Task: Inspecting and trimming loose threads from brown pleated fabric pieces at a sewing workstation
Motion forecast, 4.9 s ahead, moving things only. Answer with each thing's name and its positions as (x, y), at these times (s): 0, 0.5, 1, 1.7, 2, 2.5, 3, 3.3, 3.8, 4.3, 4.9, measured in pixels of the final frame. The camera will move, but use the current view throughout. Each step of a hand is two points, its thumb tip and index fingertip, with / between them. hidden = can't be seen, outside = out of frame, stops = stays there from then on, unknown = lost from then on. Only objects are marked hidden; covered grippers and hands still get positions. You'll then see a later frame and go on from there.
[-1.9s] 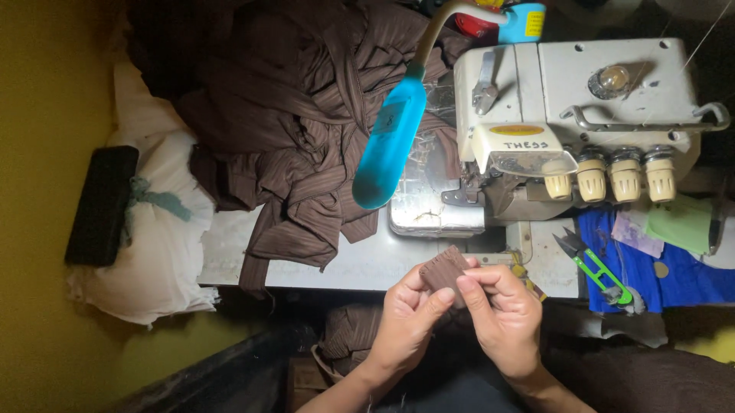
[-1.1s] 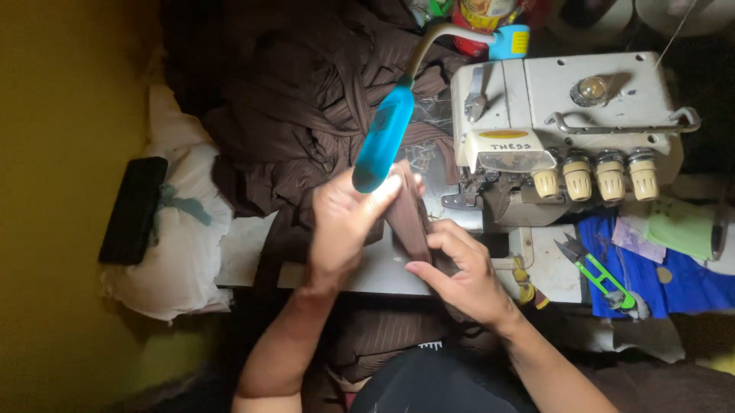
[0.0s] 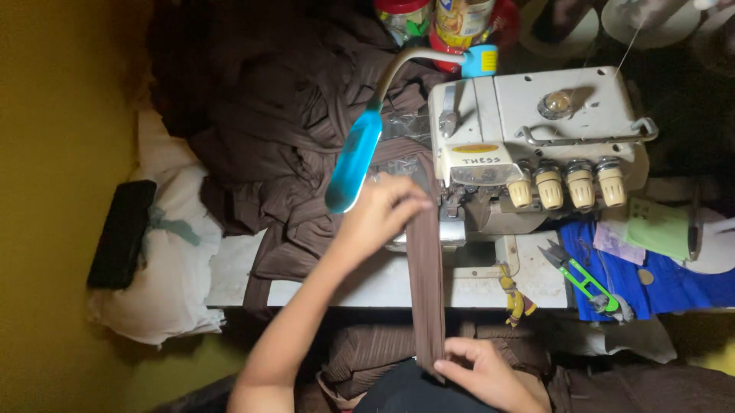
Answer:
brown pleated garment with long ties: (427, 281) (438, 318) (445, 320) (446, 256) (447, 246) (446, 277) (454, 304) (457, 300) (449, 289) (451, 275) (430, 279)
left hand: (429, 203)/(428, 206) (451, 240)/(445, 225) (458, 253)/(454, 215) (440, 212)/(418, 158) (428, 175)/(406, 129) (417, 316)/(419, 314) (445, 351)/(456, 340) (449, 348)/(453, 349) (440, 338)/(415, 359) (431, 294)/(399, 314) (323, 337)/(324, 329)
right hand: (434, 363)/(439, 375) (440, 372)/(435, 376) (442, 373)/(440, 364) (446, 309)/(423, 317) (450, 270)/(434, 267) (455, 344)/(456, 350) (463, 370)/(467, 388) (474, 357)/(479, 382) (453, 371)/(449, 353) (464, 302)/(476, 307) (459, 286)/(457, 266)

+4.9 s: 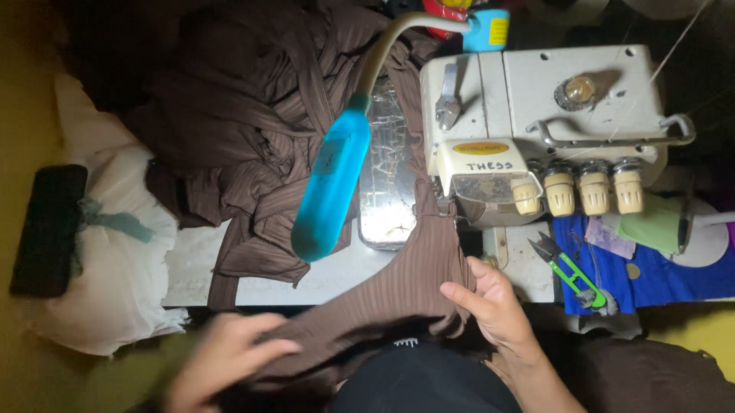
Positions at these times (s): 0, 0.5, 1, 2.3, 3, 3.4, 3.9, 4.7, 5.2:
brown pleated garment with long ties: (413, 281) (409, 263) (383, 270) (317, 234) (309, 222) (379, 241) (320, 222) (317, 216) (377, 228)
left hand: (296, 348)/(297, 336) (437, 302)/(402, 298) (440, 309)/(436, 310) (412, 253)/(430, 244) (404, 229)/(406, 198) (330, 237)/(324, 207) (358, 287)/(374, 256) (365, 261)/(362, 267) (351, 186)/(346, 154)
right hand: (444, 288)/(443, 266) (439, 295)/(439, 277) (448, 306)/(437, 286) (454, 234)/(447, 259) (444, 253)/(425, 258) (413, 278)/(401, 260) (411, 282)/(388, 269) (440, 268)/(395, 258) (421, 262)/(397, 247)

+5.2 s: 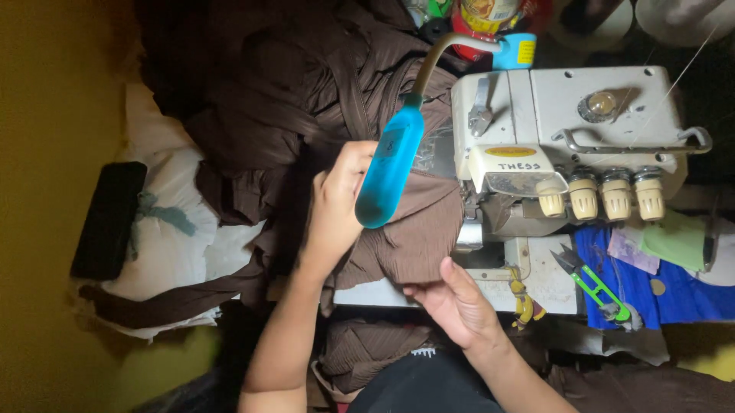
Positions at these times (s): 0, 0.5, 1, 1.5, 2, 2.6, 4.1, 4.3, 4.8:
green thread snips: (593, 286) (593, 286) (593, 286) (593, 286) (578, 277) (526, 350) (566, 278) stops
brown pleated garment with long ties: (402, 229) (355, 238) (352, 233) (374, 237) stops
brown pleated fabric piece: hidden hidden hidden (456, 336) (461, 338) (454, 323) (442, 352) (418, 361) (432, 347)
left hand: (385, 184)/(383, 154) (433, 213)/(428, 172) (415, 249)/(426, 232) (424, 337)/(420, 320) (422, 331)/(416, 331) (394, 342)/(398, 334) (298, 360)/(304, 347) (251, 350)/(252, 332) (243, 342)/(253, 319)
right hand: (444, 261)/(420, 248) (435, 270)/(433, 246) (436, 312)/(448, 311) (545, 284)/(547, 285) (563, 274)/(577, 256) (500, 354)/(509, 320) (599, 379)/(577, 359) (578, 410)/(573, 401) (596, 412)/(594, 406)

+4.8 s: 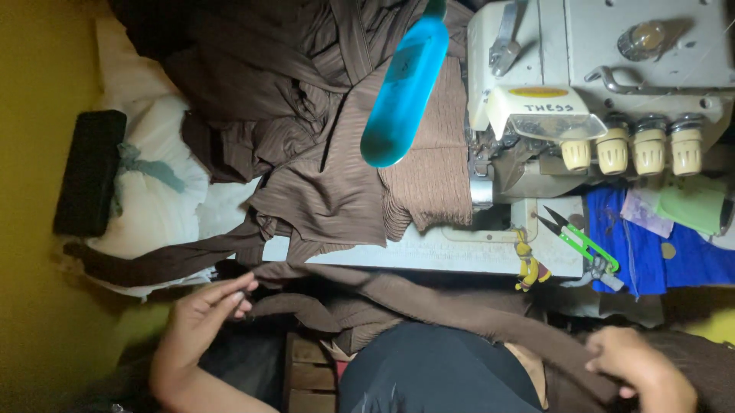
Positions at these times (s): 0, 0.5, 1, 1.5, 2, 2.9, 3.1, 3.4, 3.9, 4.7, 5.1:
brown pleated fabric piece: (431, 305) (444, 317) (507, 282) (410, 258) (440, 361) (439, 323) (438, 306) stops
brown pleated fabric piece: hidden hidden hidden hidden hidden (436, 338) (415, 333) (434, 294) (340, 186) (463, 228) (460, 229)
left hand: (238, 296)/(248, 275) (459, 280)/(486, 266) (285, 319)/(282, 316) (122, 300)/(124, 291) (312, 365)/(311, 365) (438, 333)/(449, 333) (391, 332)/(385, 324) (406, 293)/(418, 292) (152, 28)/(162, 30) (469, 192)/(457, 190) (452, 213)/(450, 215)
right hand: (589, 370)/(587, 364) (419, 306)/(423, 283) (709, 243)/(710, 198) (619, 293)/(635, 258) outside/(577, 391) (451, 377)/(436, 283) (426, 347)/(415, 328) (436, 333)/(397, 251) (501, 297)/(501, 285) (475, 247)/(466, 220) (475, 217)/(470, 217)

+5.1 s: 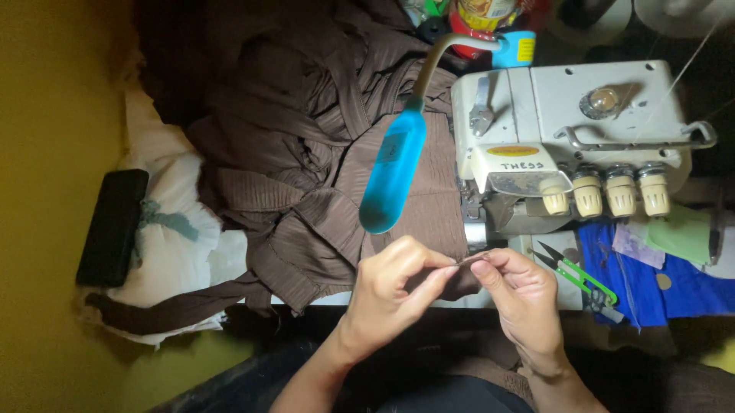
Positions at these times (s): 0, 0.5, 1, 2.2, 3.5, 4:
brown pleated fabric piece: (462, 279) (426, 246) (430, 243) (438, 222) (430, 191) (429, 197)
left hand: (452, 268)/(451, 269) (428, 291)/(444, 277) (426, 272)/(442, 261) (418, 146)/(432, 136) (455, 244)/(467, 214) (457, 242)/(473, 217)
right hand: (476, 264)/(471, 264) (473, 266)/(460, 270) (465, 262)/(457, 261) (471, 231)/(446, 195) (476, 247)/(481, 253) (454, 287)/(454, 273)

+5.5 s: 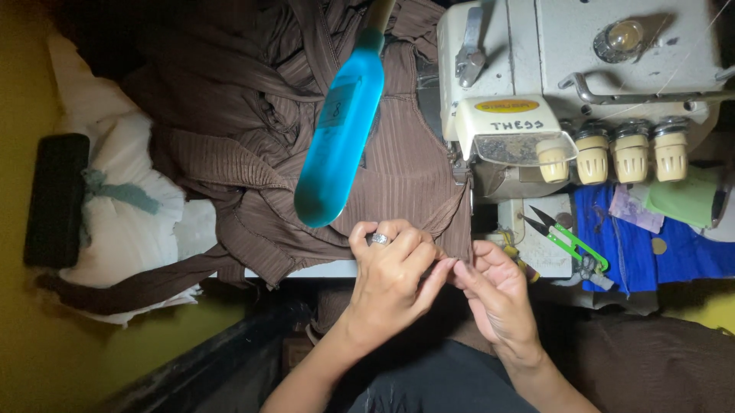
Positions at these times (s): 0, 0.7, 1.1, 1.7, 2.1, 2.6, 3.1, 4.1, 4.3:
brown pleated fabric piece: (408, 189) (408, 191) (410, 191) (413, 189) (415, 182) (413, 203) (412, 199) (411, 175) (408, 156)
left hand: (449, 259)/(433, 262) (441, 264)/(444, 260) (451, 262)/(438, 265) (454, 252)/(428, 262) (459, 228)/(421, 223) (447, 277)/(461, 266) (453, 278)/(459, 270) (441, 215)/(440, 215) (438, 193)/(444, 192)
right hand: (461, 267)/(460, 249) (453, 275)/(457, 242) (454, 273)/(453, 249) (461, 264)/(457, 253) (465, 257)/(470, 269) (469, 260)/(461, 261) (471, 254)/(463, 259) (462, 259)/(464, 277) (459, 241)/(474, 266)

